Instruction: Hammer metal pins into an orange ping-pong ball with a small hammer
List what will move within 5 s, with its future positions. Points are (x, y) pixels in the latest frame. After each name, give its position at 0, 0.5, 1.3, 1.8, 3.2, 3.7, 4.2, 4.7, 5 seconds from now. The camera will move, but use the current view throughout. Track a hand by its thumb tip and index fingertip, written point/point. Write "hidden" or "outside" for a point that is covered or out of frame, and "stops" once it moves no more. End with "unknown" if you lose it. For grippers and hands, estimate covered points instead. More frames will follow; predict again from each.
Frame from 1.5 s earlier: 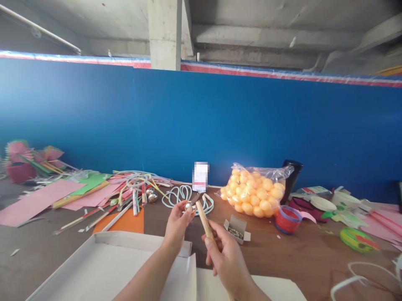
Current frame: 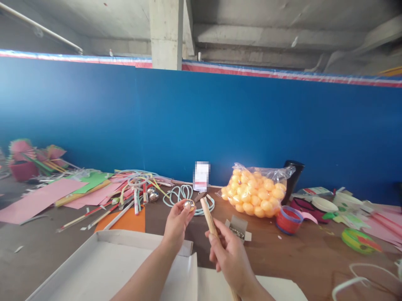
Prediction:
small wooden-handled hammer: (214, 236) (211, 237) (210, 238) (209, 238) (206, 262) stops
right hand: (212, 232)/(211, 218) (209, 235)/(208, 219) (208, 235)/(207, 220) (208, 235)/(208, 220) (218, 235)/(215, 238) (239, 227)/(238, 232) stops

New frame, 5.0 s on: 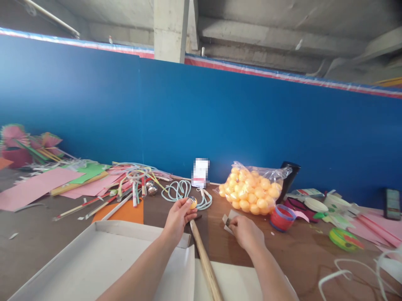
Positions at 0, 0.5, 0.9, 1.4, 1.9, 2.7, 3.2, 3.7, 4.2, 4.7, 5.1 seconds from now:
orange ping-pong ball studded with metal pins: (192, 203) (192, 203) (193, 203) (193, 203) (206, 213) (204, 212) (204, 212) (204, 213) stops
left hand: (191, 200)/(191, 200) (191, 201)/(191, 201) (192, 201)/(191, 201) (192, 200)/(192, 201) (205, 209)/(206, 208) (203, 208)/(204, 207) (202, 207)/(205, 207) (203, 208)/(205, 207) (204, 207)/(205, 208) (205, 210)/(206, 208) (206, 211)/(208, 204)
right hand: (232, 224)/(230, 227) (234, 220)/(232, 226) (234, 218)/(232, 221) (231, 216)/(230, 216) (211, 221)/(210, 223) (211, 219)/(211, 221) (216, 217)/(214, 212) (218, 215)/(217, 216) (216, 213)/(215, 216) (212, 217)/(212, 217) (213, 216)/(213, 215)

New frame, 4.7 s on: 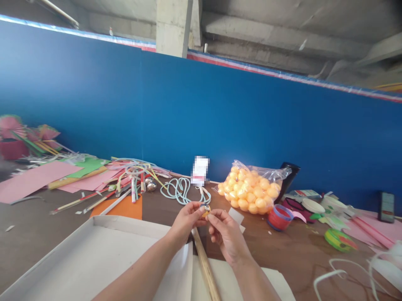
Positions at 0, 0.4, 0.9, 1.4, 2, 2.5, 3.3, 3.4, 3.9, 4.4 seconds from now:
small wooden-handled hammer: (201, 253) (201, 253) (201, 253) (201, 253) (201, 253) (201, 253) (201, 253) (201, 253) (199, 242) (207, 233)
orange ping-pong ball studded with metal pins: (205, 212) (205, 212) (204, 211) (204, 211) (205, 211) (204, 212) (203, 208) (200, 207) (197, 206) (189, 199)
left hand: (204, 207)/(205, 206) (205, 208)/(207, 202) (205, 208)/(207, 204) (205, 208)/(207, 204) (205, 208)/(207, 203) (205, 209)/(206, 204) (203, 206)/(204, 201) (200, 204)/(201, 200) (200, 204)/(200, 201) (193, 198)/(191, 194)
right hand: (211, 214)/(211, 214) (212, 214)/(211, 213) (212, 214)/(211, 215) (212, 214)/(211, 214) (212, 214)/(211, 215) (211, 214)/(210, 215) (212, 215)/(211, 218) (209, 225)/(210, 227) (203, 251)/(200, 245) (205, 234)/(204, 233)

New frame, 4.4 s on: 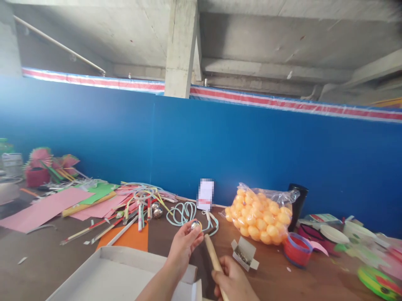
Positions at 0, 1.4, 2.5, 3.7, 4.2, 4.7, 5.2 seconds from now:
small wooden-handled hammer: (217, 268) (217, 258) hidden (217, 261) (222, 256) (218, 261) (216, 261)
left hand: (200, 226)/(197, 221) (192, 224)/(193, 220) (192, 223)/(193, 221) (195, 224)/(195, 217) (196, 225)/(194, 216) (194, 223)/(193, 219) (192, 222)/(192, 224)
right hand: (215, 270)/(214, 269) (216, 261)/(215, 243) unknown

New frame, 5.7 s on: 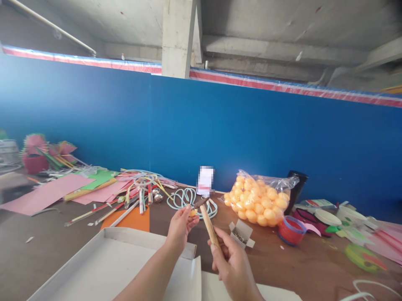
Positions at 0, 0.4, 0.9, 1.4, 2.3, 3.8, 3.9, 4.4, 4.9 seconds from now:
small wooden-handled hammer: (214, 241) (211, 242) (210, 241) (210, 241) (214, 256) (214, 260) stops
right hand: (212, 245)/(210, 227) (212, 243)/(210, 227) (211, 244)/(210, 228) (212, 242)/(211, 228) (215, 247)/(212, 243) (241, 231)/(241, 238) (241, 232)/(241, 238) (240, 234)/(239, 240) (239, 238)/(238, 242)

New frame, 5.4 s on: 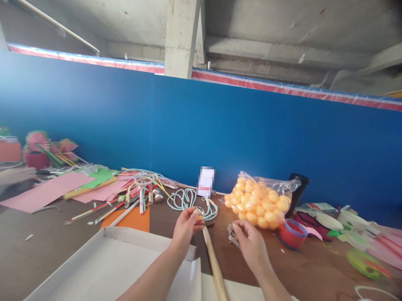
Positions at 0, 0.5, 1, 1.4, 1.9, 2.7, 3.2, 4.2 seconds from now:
orange ping-pong ball studded with metal pins: (199, 215) (210, 221) (214, 225) (215, 227) (215, 228) (218, 232) (219, 234) (217, 231)
small metal pin: (231, 227) (227, 229) (224, 232) (225, 232) (225, 233) hidden hidden (223, 232)
left hand: (199, 210)/(198, 210) (208, 218)/(212, 215) (215, 227)/(215, 217) (218, 232)/(216, 220) (218, 230)/(217, 220) (217, 229)/(221, 227) (218, 231)/(223, 231) (221, 236)/(221, 223)
right hand: (235, 224)/(234, 226) (224, 229)/(221, 226) (228, 230)/(227, 225) (229, 230)/(227, 224) (229, 230)/(227, 225) (227, 229)/(223, 228) (223, 232)/(223, 233) (227, 231)/(224, 232)

